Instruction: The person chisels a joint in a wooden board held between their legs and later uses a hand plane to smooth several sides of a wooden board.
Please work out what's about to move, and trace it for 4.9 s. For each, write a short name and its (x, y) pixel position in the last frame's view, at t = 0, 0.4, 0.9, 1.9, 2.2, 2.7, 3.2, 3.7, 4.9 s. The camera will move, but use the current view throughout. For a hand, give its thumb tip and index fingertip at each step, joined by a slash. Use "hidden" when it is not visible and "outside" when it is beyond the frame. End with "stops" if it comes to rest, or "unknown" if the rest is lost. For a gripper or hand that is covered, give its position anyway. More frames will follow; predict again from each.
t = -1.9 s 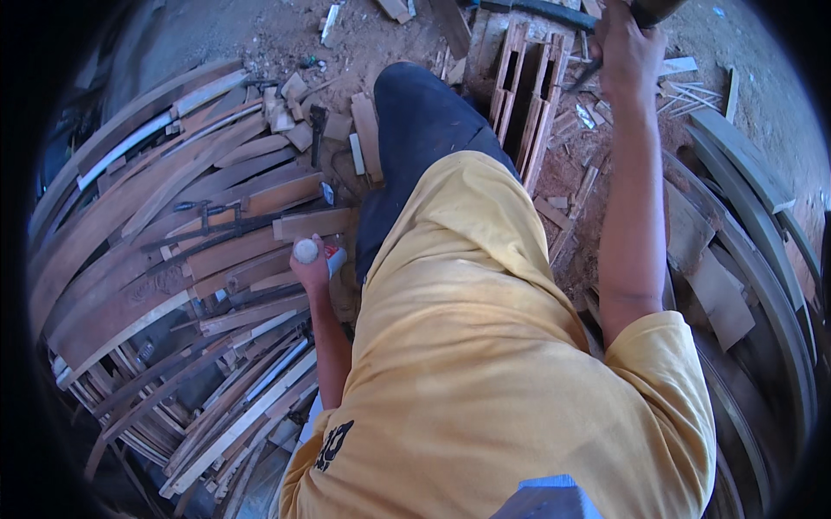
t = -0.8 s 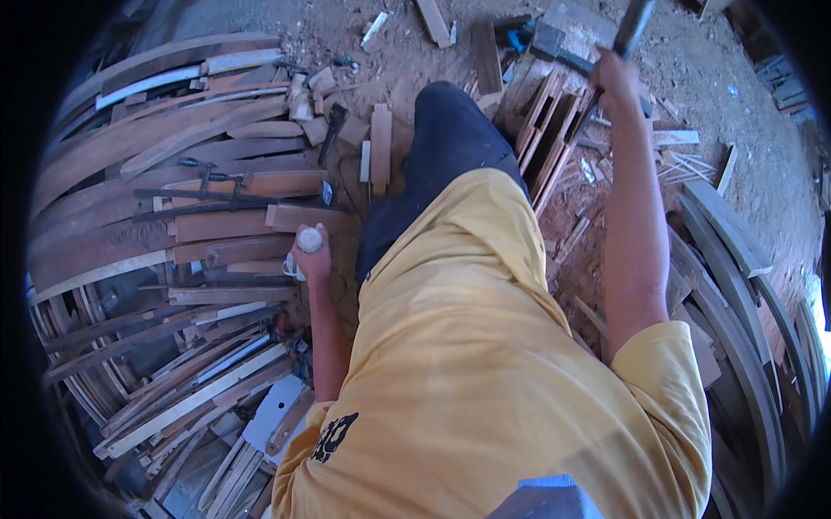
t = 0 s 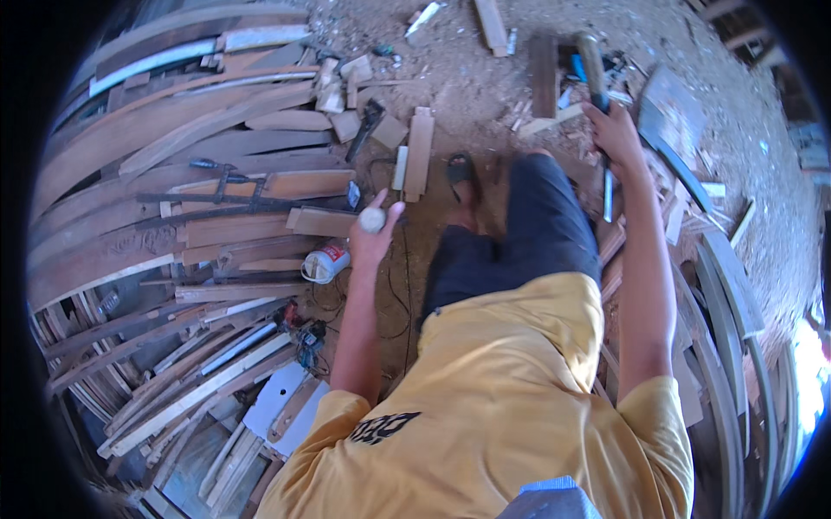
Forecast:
long chisel with wooden handle: (601, 114) (483, 105) (550, 71) (709, 133) (670, 99) (665, 87) (679, 104) (700, 133) (700, 133)
dark chisel with pale-ended handle: (373, 219) (454, 114) (547, 97) (701, 140) (663, 110) (652, 92) (667, 109) (688, 137) (688, 137)
curved wooden board with tenon ends: (418, 153) (418, 153) (430, 149) (376, 208) (334, 237) (251, 180) (621, 256) (724, 388) (748, 357)
left hand: (399, 208)/(384, 196) (468, 128)/(455, 99) (442, 149)/(427, 148) (378, 207)/(371, 206) (336, 238)/(325, 235) (268, 199)/(255, 190) (539, 254)/(531, 169) (648, 320)/(653, 276) (614, 165)/(595, 159)
right hand: (584, 104)/(589, 115) (470, 102)/(476, 112) (530, 87)/(544, 96) (703, 138)/(714, 136) (676, 124)/(683, 107) (670, 112)/(684, 97) (701, 302)/(697, 239) (726, 370)/(731, 369) (770, 339)/(789, 353)

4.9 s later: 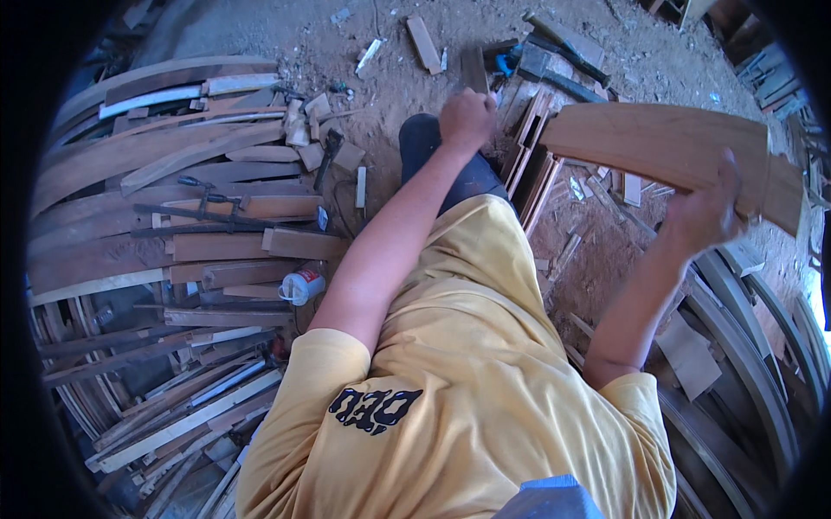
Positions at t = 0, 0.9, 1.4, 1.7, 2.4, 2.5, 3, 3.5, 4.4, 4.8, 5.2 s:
curved wooden board with tenon ends: (669, 151) (590, 72) (558, 76) (549, 91) (538, 111) (538, 112) (564, 93) (645, 124) (648, 123) (609, 96) (543, 93)
left hand: (496, 100)/(482, 105) (544, 145)/(530, 132) (539, 142)/(517, 125) (531, 139)/(510, 125) (528, 138)/(508, 129) (529, 138)/(509, 129) (542, 143)/(518, 133) (536, 155)/(539, 133) (547, 156)/(537, 133) (525, 137)/(521, 132) (539, 143)/(513, 127)
right hand: (707, 146)/(749, 156) (576, 49)/(630, 33) (553, 56)/(658, 16) (560, 71)/(655, 14) (561, 71)/(636, 20) (556, 70)/(633, 18) (574, 103)/(539, 107) (567, 135)/(563, 130) (558, 146)/(557, 135) (551, 126)/(540, 123) (548, 111)/(527, 114)

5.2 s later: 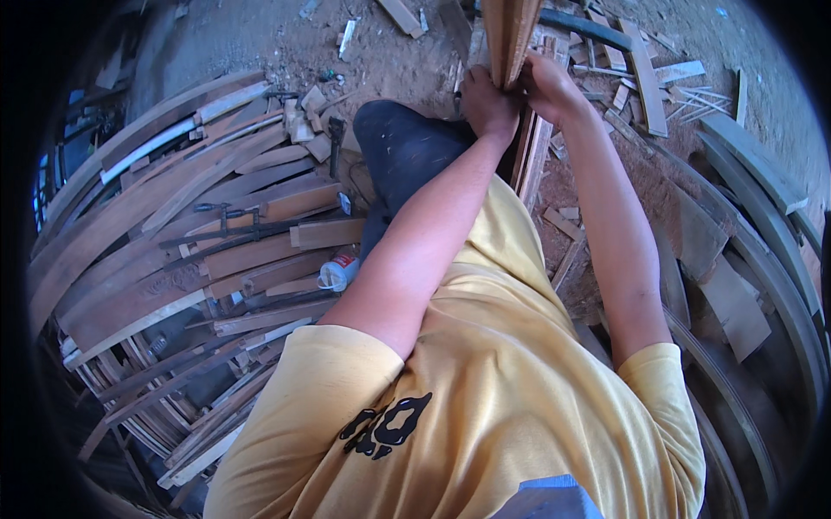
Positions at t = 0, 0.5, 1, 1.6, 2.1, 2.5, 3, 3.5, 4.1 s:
curved wooden board with tenon ends: (510, 29) (509, 33) (512, 29) outside outside (575, 23) (581, 51) (683, 71) (606, 48)
left hand: (522, 84)/(488, 73) (511, 89)/(488, 83) (506, 89)/(481, 78) (523, 85)/(495, 76) (446, 44)/(425, 24) (418, 79)/(393, 58) (422, 143)/(410, 134) (317, 144)/(301, 125) (380, 222)/(382, 219)
right hand: (521, 46)/(501, 55) (515, 43)/(498, 52) (540, 41)/outside (488, 52)/(517, 15) unknown

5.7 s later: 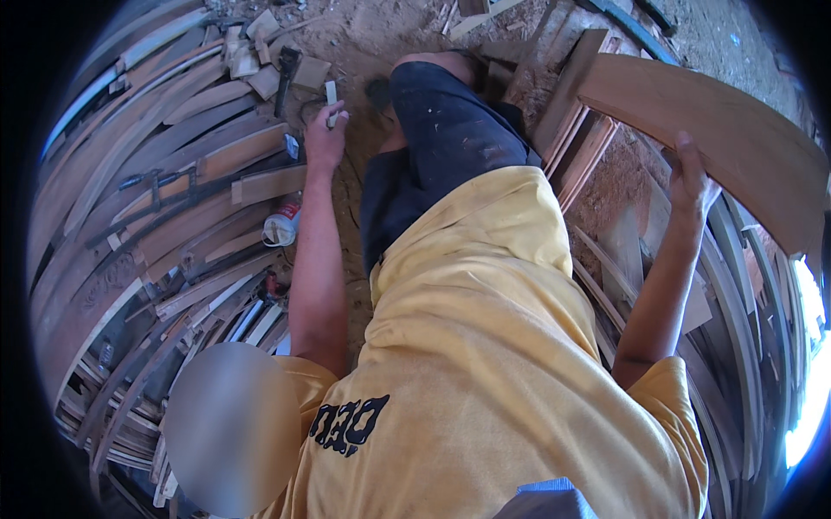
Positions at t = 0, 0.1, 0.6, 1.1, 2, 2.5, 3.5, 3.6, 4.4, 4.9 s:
curved wooden board with tenon ends: (708, 127) (710, 128) (710, 87) (715, 104) (674, 98) (619, 55) (611, 45) (611, 43) (638, 72) (693, 75)
left hand: (345, 113)/(341, 104) (349, 115)/(345, 104) (547, 86)/(556, 65) (531, 101)/(537, 77) (577, 89)/(559, 70) (588, 84)/(568, 59) (581, 85)/(559, 60) (575, 84)/(558, 61) (580, 86)/(559, 69) (561, 109)/(510, 61)
right hand: (679, 131)/(695, 119) (677, 118)/(690, 107) (663, 96)/(679, 75) (654, 111)/(678, 87) (640, 103)/(702, 67) (652, 124)/(721, 71) (634, 125)/(704, 59) (630, 123)/(703, 56) (646, 137)/(717, 77) (640, 128)/(673, 88)

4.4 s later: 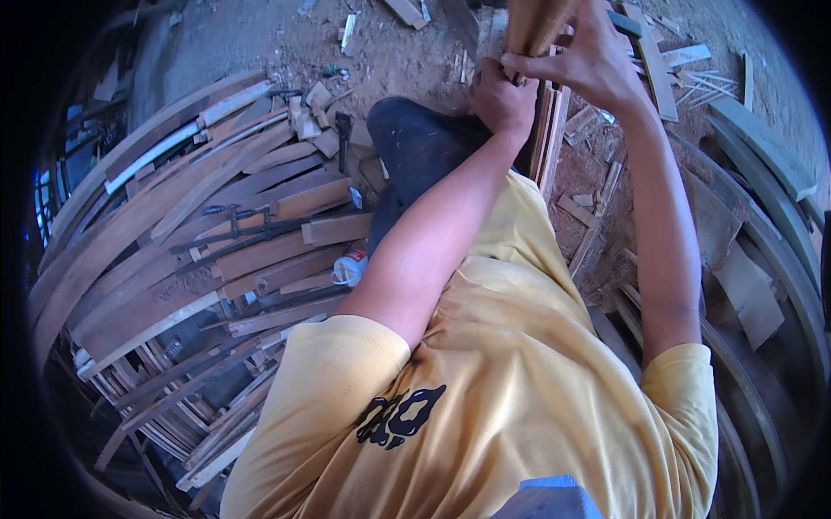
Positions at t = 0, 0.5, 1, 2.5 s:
curved wooden board with tenon ends: (536, 26) (602, 0) (600, 5) (622, 26)
left hand: (532, 74)/(504, 66) (537, 105)/(480, 79) (545, 103)/(499, 72) (545, 79)/(525, 71)
right hand: (515, 60)/outside (529, 63)/(553, 14) (561, 71)/(561, 35) (583, 92)/(562, 70)

